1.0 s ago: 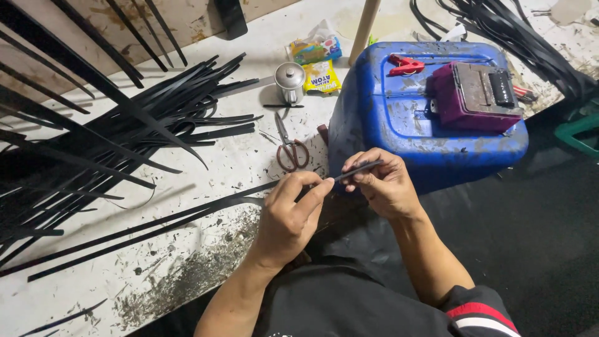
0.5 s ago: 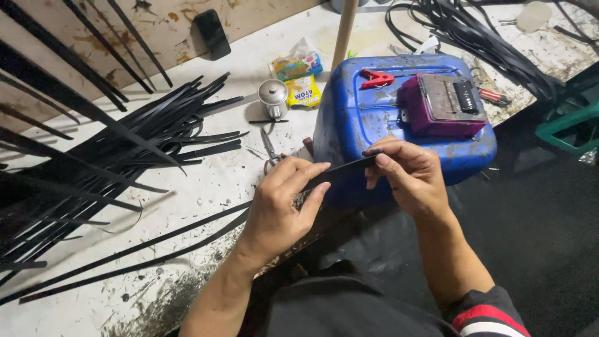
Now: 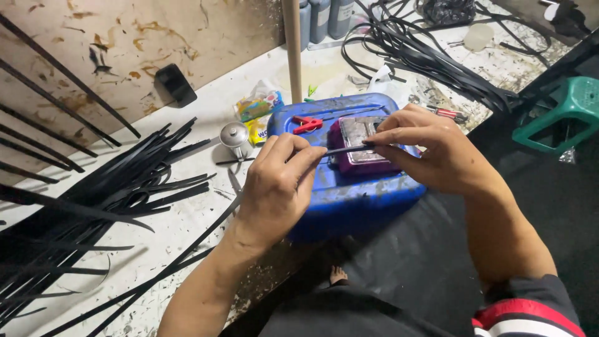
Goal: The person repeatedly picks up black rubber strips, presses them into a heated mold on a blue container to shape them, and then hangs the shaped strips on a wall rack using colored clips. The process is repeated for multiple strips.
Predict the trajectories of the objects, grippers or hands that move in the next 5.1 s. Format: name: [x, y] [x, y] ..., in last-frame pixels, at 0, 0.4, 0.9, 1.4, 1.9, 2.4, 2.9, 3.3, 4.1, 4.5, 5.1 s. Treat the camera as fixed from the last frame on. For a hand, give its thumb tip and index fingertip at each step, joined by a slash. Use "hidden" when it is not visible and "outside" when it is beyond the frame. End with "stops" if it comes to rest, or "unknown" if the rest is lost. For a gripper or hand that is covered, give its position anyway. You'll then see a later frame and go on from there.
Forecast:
long black rubber strip: [339, 151] [364, 132] [364, 133] [361, 136] [381, 135] [385, 136] [386, 136] [384, 134] [390, 133] [391, 133] [386, 136]
left hand: [315, 158]/[324, 155] [342, 141]/[352, 136] [344, 138]/[352, 134] [343, 139]/[350, 136] [360, 141]/[365, 143] [369, 143]/[375, 145] [373, 142]/[377, 145] stops
right hand: [375, 147]/[368, 144] [393, 130]/[391, 127] [390, 131]/[389, 130] [386, 135]/[385, 133] [409, 133]/[408, 134] [406, 131]/[403, 135] [404, 129]/[399, 136] [399, 132]/[392, 134] [417, 132]/[416, 134] [416, 131]/[416, 133] [401, 131]/[403, 133]

